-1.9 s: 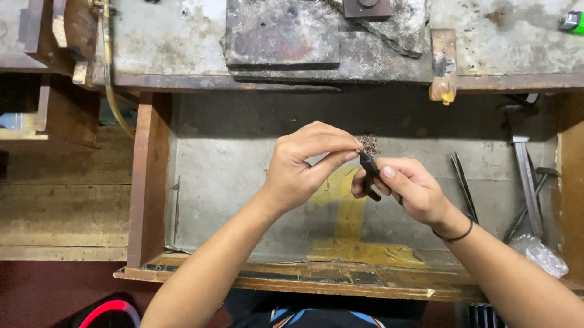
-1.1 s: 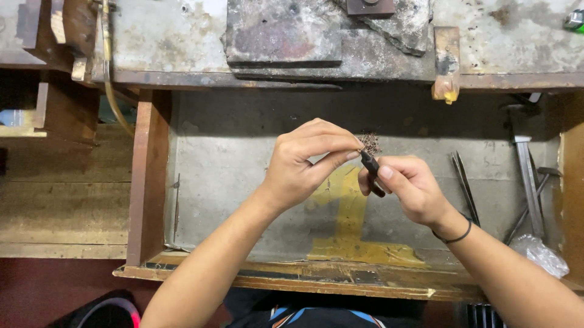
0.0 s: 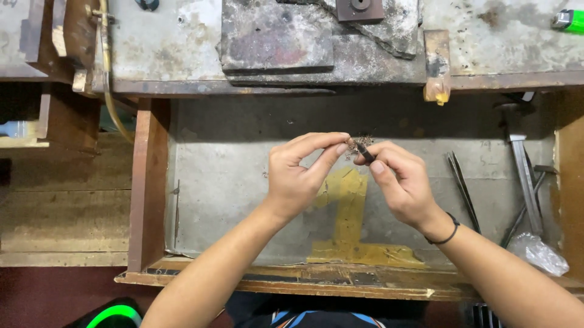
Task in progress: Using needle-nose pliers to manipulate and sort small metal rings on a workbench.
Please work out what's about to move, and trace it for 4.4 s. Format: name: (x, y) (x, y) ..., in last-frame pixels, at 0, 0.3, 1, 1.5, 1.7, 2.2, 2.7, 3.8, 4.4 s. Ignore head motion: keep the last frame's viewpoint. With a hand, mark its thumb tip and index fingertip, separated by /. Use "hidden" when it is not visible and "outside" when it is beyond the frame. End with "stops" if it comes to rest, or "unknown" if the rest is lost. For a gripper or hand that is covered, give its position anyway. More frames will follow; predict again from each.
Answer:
right hand: (371, 159)/(376, 183) (372, 158)/(379, 180) (368, 155)/(376, 181) (366, 158)/(370, 181) (366, 159)/(370, 181) (365, 158)/(372, 182) (369, 164)/(366, 191) stops

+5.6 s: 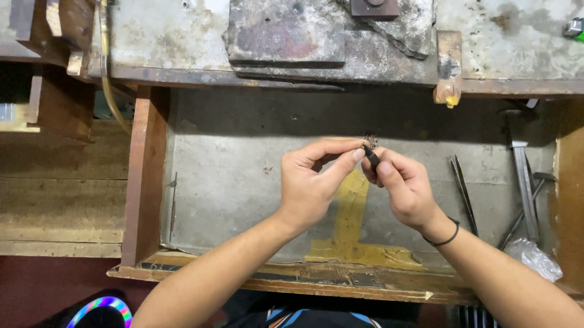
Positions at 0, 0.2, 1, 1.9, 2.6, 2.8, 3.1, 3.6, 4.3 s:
black needle-nose pliers: (375, 163) (373, 165) (381, 181) (383, 209) (373, 160) (371, 164) (371, 164) (373, 162) (385, 141)
small thin copper wire piece: (364, 148) (364, 150) (371, 166) (371, 200) (364, 144) (363, 146) (364, 145) (361, 144) (352, 140)
left hand: (363, 152)/(361, 142) (366, 155)/(363, 141) (368, 170)/(375, 155) (371, 204)/(380, 191) (360, 149)/(361, 139) (360, 148)/(362, 140) (359, 147)/(363, 139) (358, 149)/(362, 141) (348, 141)/(350, 134)
right hand: (382, 162)/(381, 189) (380, 163)/(376, 189) (392, 174)/(399, 200) (386, 201)/(406, 217) (384, 163)/(376, 186) (379, 169)/(370, 191) (378, 168)/(373, 196) (376, 161)/(378, 195) (391, 144)/(389, 170)

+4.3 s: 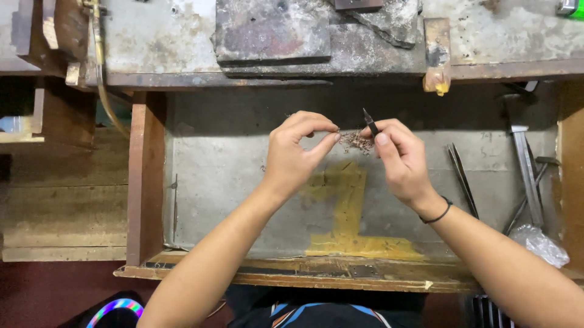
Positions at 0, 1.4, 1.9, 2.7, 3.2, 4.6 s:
black needle-nose pliers: (375, 131) (373, 131) (361, 139) (362, 142) (361, 141) (364, 136)
left hand: (337, 133)/(338, 126) (326, 138)/(325, 136) (335, 133)/(335, 125) (339, 137)/(339, 131) (342, 135)/(338, 127) (340, 134)/(341, 123)
right hand: (381, 134)/(380, 160) (376, 132)/(384, 154) (362, 142)/(373, 157) (362, 144)/(376, 164) (362, 141)/(375, 161) (363, 137)/(377, 158)

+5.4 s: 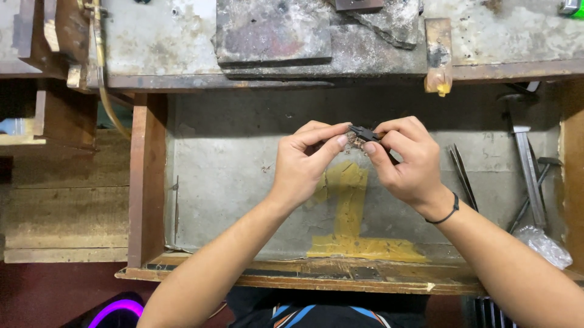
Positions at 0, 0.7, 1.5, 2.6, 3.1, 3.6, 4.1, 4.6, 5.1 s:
black needle-nose pliers: (371, 137) (375, 137) (390, 130) (378, 148) (373, 152) stops
small thin copper wire piece: (349, 130) (350, 130) (362, 141) (352, 140) (356, 144) (357, 145) (358, 146) (357, 147) (352, 141)
left hand: (346, 139)/(346, 121) (350, 144)/(348, 125) (357, 153)/(357, 114) (349, 144)/(349, 132) (352, 147)/(355, 134) (353, 149)/(354, 136) (355, 151)/(356, 138) (355, 153)/(352, 141) (351, 145)/(350, 130)
right hand: (369, 139)/(380, 155) (371, 137)/(383, 153) (366, 142)/(368, 141) (382, 146)/(380, 173) (375, 154)/(384, 175) (373, 153)/(384, 176) (372, 154)/(383, 178) (371, 155)/(383, 179) (376, 155)/(381, 176)

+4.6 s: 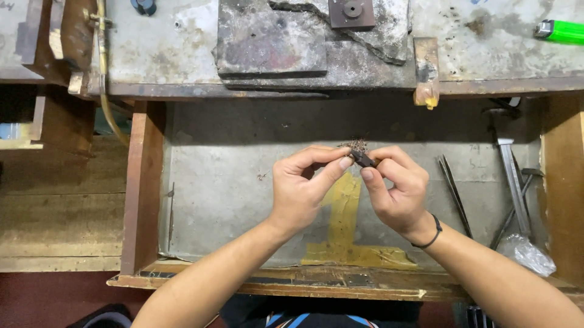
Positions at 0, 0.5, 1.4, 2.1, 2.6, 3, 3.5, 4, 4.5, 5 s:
black needle-nose pliers: (366, 161) (367, 160) (362, 175) (362, 173) (357, 164) (363, 165) (360, 165) (363, 161) (363, 166) (362, 168)
small thin copper wire piece: (351, 156) (346, 150) (350, 153) (349, 152) (343, 147) (349, 153) (347, 150) (346, 150) (351, 152) (352, 156)
left hand: (349, 161)/(346, 150) (346, 153)/(345, 140) (346, 153)/(347, 141) (347, 154)/(348, 142) (338, 153)/(338, 143) (346, 157)/(349, 147) (342, 154)/(344, 145) (341, 156)/(342, 145) (348, 158)/(348, 144) (353, 162)/(351, 150)
right hand: (365, 164)/(375, 187) (369, 163)/(374, 184) (376, 171)/(343, 192) (374, 166)/(366, 196) (365, 165)/(366, 193) (367, 165)/(368, 190) (367, 167)/(376, 194) (366, 162)/(375, 187) (369, 166)/(375, 192) (369, 169)/(371, 194)

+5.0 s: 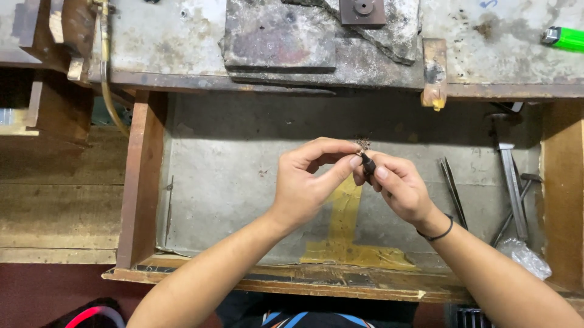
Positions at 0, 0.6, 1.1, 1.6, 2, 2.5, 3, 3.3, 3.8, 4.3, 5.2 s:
black needle-nose pliers: (369, 167) (373, 171) (373, 168) (369, 169) (377, 189) (381, 205) (382, 209) (380, 207) (379, 162) (381, 168) (385, 162)
small thin copper wire piece: (360, 154) (365, 161) (361, 158) (359, 156) (367, 178) (368, 197) (368, 202) (368, 198) hidden hidden hidden
left hand: (362, 160)/(361, 148) (360, 162)/(365, 154) (358, 162)/(360, 152) (354, 156)/(360, 147) (366, 179)/(375, 166) (366, 201)/(375, 187) (365, 204)/(375, 193) (366, 202)/(375, 190) (314, 128)/(315, 111) (305, 154)/(305, 146) (339, 144)/(346, 123)
right hand: (376, 168)/(376, 193) (381, 174)/(384, 195) (377, 169)/(382, 193) (383, 167)/(381, 194) (384, 185)/(360, 210) (386, 195)/(364, 219) (386, 196)/(372, 227) (385, 194)/(360, 218) (378, 154)/(384, 178) (380, 159)/(385, 181) (388, 158)/(372, 174)

